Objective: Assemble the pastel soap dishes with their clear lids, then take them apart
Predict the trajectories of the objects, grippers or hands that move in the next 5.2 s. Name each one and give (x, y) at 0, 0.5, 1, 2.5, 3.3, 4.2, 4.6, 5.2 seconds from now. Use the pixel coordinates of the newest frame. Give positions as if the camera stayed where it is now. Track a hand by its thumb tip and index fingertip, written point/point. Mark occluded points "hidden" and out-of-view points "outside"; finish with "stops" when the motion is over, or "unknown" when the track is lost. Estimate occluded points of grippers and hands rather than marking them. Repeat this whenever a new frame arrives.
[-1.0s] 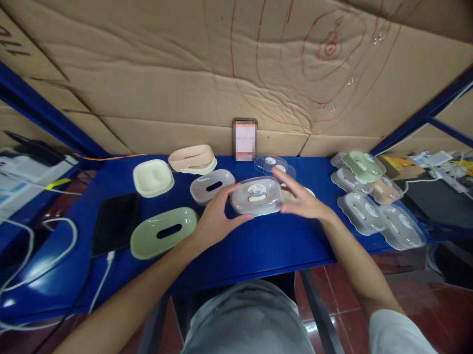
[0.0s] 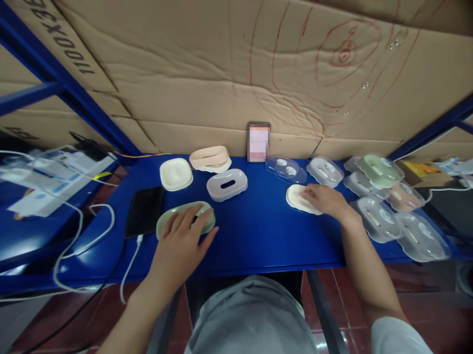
lavender slotted soap tray: (227, 184) (248, 177) (269, 198) (259, 196) (259, 196) (266, 191) (296, 173) (302, 173)
cream soap dish base: (304, 199) (283, 199) (270, 206) hidden hidden hidden hidden hidden
clear soap dish lid: (279, 166) (279, 166) (279, 166) (260, 190) (259, 190) (266, 183) (296, 169) (303, 169)
green slotted soap tray: (186, 219) (183, 220) (183, 220) (183, 220) (183, 220) (183, 220) (183, 220) (237, 221)
left hand: (213, 225)/(211, 210) (243, 192)/(243, 189) (265, 217)/(269, 206) (255, 211)/(253, 184) (253, 208)/(251, 182) (258, 203)/(253, 171) (233, 197)/(226, 168) (233, 235)/(242, 225)
right hand: (301, 190)/(306, 192) (283, 192)/(279, 176) (276, 216)/(267, 197) (271, 210)/(262, 191) (274, 206)/(268, 182) (277, 208)/(277, 175) (294, 180)/(307, 166) (275, 193)/(275, 176)

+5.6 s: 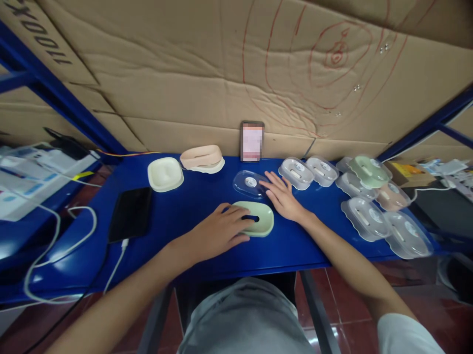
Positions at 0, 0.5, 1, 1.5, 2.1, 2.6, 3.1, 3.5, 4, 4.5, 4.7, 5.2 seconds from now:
green slotted soap tray: (251, 218) (243, 214) (242, 213) (242, 213) (242, 213) (242, 213) (245, 198) (249, 187) (255, 193) (250, 196) (250, 197) (242, 208)
cream soap dish base: (211, 168) (211, 168) (211, 168) (216, 172) (250, 177) (259, 186) (283, 185) (256, 206) hidden hidden hidden hidden
clear soap dish lid: (250, 184) (211, 182) stops
peach slotted soap tray: (201, 156) (210, 162) (251, 188) (255, 180) (243, 173) (230, 167) stops
left hand: (245, 228)/(254, 221) (210, 173)/(216, 166) (246, 202)/(258, 192) (212, 184)/(215, 177) (244, 194)/(247, 188) (251, 209)/(256, 195) (240, 216)/(239, 212) (247, 205)/(247, 202) (251, 206)/(254, 203) (246, 211)/(247, 206) (241, 200)/(245, 198) (220, 176)/(228, 170)
right hand: (267, 193)/(258, 185) (253, 219)/(244, 205) (262, 208)/(261, 186) (266, 196)/(263, 183) (269, 190)/(271, 188) (271, 200)/(266, 192) (287, 196)/(289, 193) (272, 203)/(267, 202) (265, 210)/(257, 198) (262, 210)/(252, 202) (262, 212)/(251, 205) (257, 221)/(247, 209)

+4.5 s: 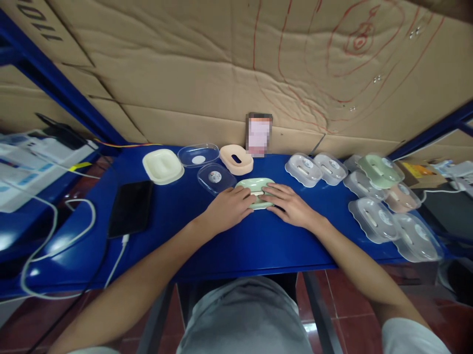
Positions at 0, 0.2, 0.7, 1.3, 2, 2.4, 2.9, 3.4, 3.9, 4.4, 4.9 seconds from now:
green slotted soap tray: (256, 194) (256, 194) (248, 206) (255, 216) (244, 207) (245, 209) (245, 210) (243, 210) (250, 209) (281, 210) (314, 202)
clear soap dish lid: (216, 179) (216, 179) (216, 179) (216, 179) (207, 184) (245, 201) (245, 204) (244, 204) (250, 203) (283, 205) (316, 197)
peach slotted soap tray: (236, 159) (236, 159) (239, 162) (257, 192) (263, 178) stops
clear soap dish lid: (199, 155) (199, 155) (199, 155) (199, 155) (199, 155) (199, 155) (199, 155) (199, 155) (199, 155) (197, 155) (220, 173)
left hand: (251, 208)/(252, 204) (246, 197)/(250, 196) (224, 172)/(232, 165) (255, 212)/(263, 198) (204, 194)/(207, 182) (241, 218)/(245, 205) (238, 222)/(246, 211) (235, 225)/(248, 214) (242, 220)/(251, 206) (212, 168)/(215, 156) (218, 169)/(225, 166)
right hand: (268, 209)/(257, 200) (267, 210)/(256, 202) (263, 220)/(252, 207) (269, 212)/(263, 195) (265, 210)/(260, 192) (261, 217)/(255, 191) (260, 222)/(252, 200) (260, 221)/(250, 200) (259, 223)/(253, 196) (293, 223)/(291, 196) (264, 196)/(260, 177)

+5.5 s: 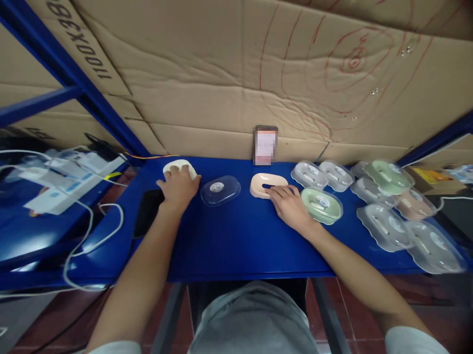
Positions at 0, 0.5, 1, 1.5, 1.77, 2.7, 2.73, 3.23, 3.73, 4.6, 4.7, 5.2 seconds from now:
green slotted soap tray: (321, 206) (321, 206) (321, 206) (321, 206) (321, 206) (321, 206) (321, 206) (321, 206) (319, 206) (263, 195) stops
clear soap dish lid: (323, 203) (323, 203) (323, 203) (323, 203) (323, 203) (323, 203) (323, 203) (323, 203) (321, 201) (264, 190) stops
peach slotted soap tray: (268, 186) (277, 176) (258, 191) (256, 192) (249, 195) (252, 194) (252, 194) (252, 194) (225, 179) (218, 180) (218, 181) (222, 177)
cream soap dish base: (180, 171) (259, 194) hidden hidden hidden hidden hidden hidden hidden hidden hidden hidden
clear soap dish lid: (220, 190) (220, 190) (220, 190) (224, 188) (237, 177) (250, 188) (250, 187) (252, 188) (225, 174) (220, 173) (218, 171) (213, 165)
left hand: (201, 174)/(193, 168) (245, 201)/(249, 201) (241, 202)/(250, 191) (227, 195)/(225, 172) (240, 189)/(235, 168) (254, 208)/(255, 183) (254, 208)/(255, 183) (253, 206)/(258, 185) (225, 188)/(222, 171) (218, 179)/(215, 168) (215, 174)/(214, 167) (227, 187)/(226, 182)
right hand: (274, 198)/(265, 191) (281, 186)/(279, 181) (262, 205)/(256, 198) (265, 205)/(253, 200) (261, 206)/(257, 182) (262, 208)/(261, 181) (262, 208)/(262, 180) (262, 206)/(260, 184) (313, 206)/(310, 189) (308, 183)/(310, 169) (308, 182)/(309, 169) (296, 187)/(297, 181)

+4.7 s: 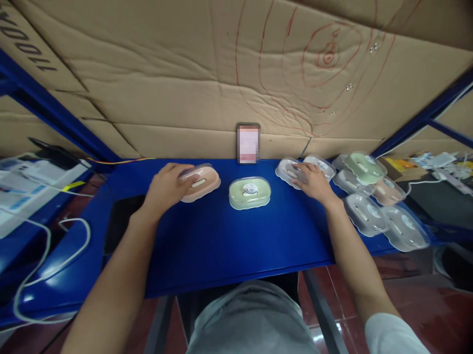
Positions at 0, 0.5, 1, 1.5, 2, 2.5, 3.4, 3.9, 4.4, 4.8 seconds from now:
lavender slotted soap tray: (321, 168) (321, 168) (321, 168) (321, 168) (321, 168) (321, 168) (321, 168) (309, 170) (309, 166) (309, 166)
lavender slotted soap tray: (291, 173) (286, 175) (275, 186) stops
clear soap dish lid: (292, 168) (293, 166) (293, 165) (293, 165) (293, 165) (293, 166) (277, 168) stops
clear soap dish lid: (251, 189) (251, 189) (256, 191) (250, 181) (240, 172) stops
peach slotted soap tray: (200, 184) (203, 180) (217, 175) (205, 172) (200, 173) stops
cream soap dish base: hidden hidden (219, 197) (219, 197) (219, 197) (219, 197) (219, 197) (214, 189) (213, 192) (201, 197)
clear soap dish lid: (196, 173) (189, 167) (174, 175) stops
lavender slotted soap tray: (366, 215) (366, 215) (366, 215) (366, 215) (366, 215) (366, 215) (366, 215) (366, 215) (341, 214) (324, 213)
clear soap dish lid: (368, 211) (368, 211) (368, 211) (368, 211) (368, 211) (368, 211) (368, 211) (368, 211) (343, 210) (327, 209)
left hand: (197, 177)/(195, 168) (211, 189)/(210, 184) (218, 181)/(218, 178) (218, 185)/(221, 183) (224, 192)/(226, 187) (239, 207)/(249, 201) (240, 209)/(239, 209) (218, 184)/(220, 186) (212, 186)/(212, 174) (244, 205)/(250, 192)
right hand: (293, 178)/(293, 165) (282, 183)/(282, 177) (267, 194)/(261, 178) (257, 199)/(252, 187) (251, 210)/(244, 201) (294, 173)/(294, 169) (321, 167)/(321, 163) (310, 170)/(311, 166) unknown

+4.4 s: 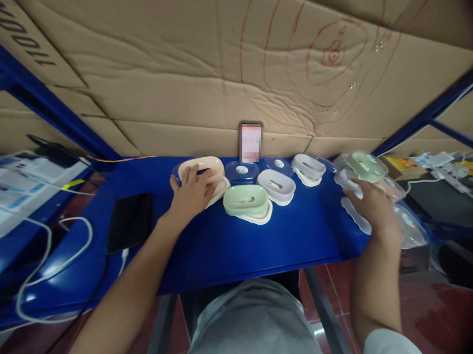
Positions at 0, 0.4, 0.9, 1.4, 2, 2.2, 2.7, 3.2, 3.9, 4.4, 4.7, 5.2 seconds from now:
lavender slotted soap tray: (345, 211) (327, 211) (308, 213) (299, 177) (299, 166) (286, 161) stops
clear soap dish lid: (345, 207) (329, 206) (321, 192) stops
cream soap dish base: hidden hidden hidden (306, 240) (243, 171) stops
lavender slotted soap tray: (409, 228) (409, 228) (409, 228) (409, 228) (409, 228) (409, 228) (352, 232) (295, 236) (283, 243) (268, 230) (213, 227) (199, 222)
clear soap dish lid: (411, 224) (411, 224) (411, 224) (411, 224) (411, 224) (411, 224) (354, 228) (296, 230) (300, 197) (291, 184) stops
cream soap dish base: hidden hidden hidden hidden hidden hidden hidden hidden hidden (281, 253) (281, 236) (289, 170)
left hand: (214, 184)/(214, 171) (248, 202)/(253, 190) (267, 250)/(274, 235) (299, 255)/(303, 254) (236, 183)/(240, 180) (237, 189)/(243, 181) (297, 265)/(307, 250) (292, 268)/(306, 249) (286, 263)/(290, 249) (269, 250)/(274, 242) (216, 244)/(217, 236) (208, 240)/(213, 226)

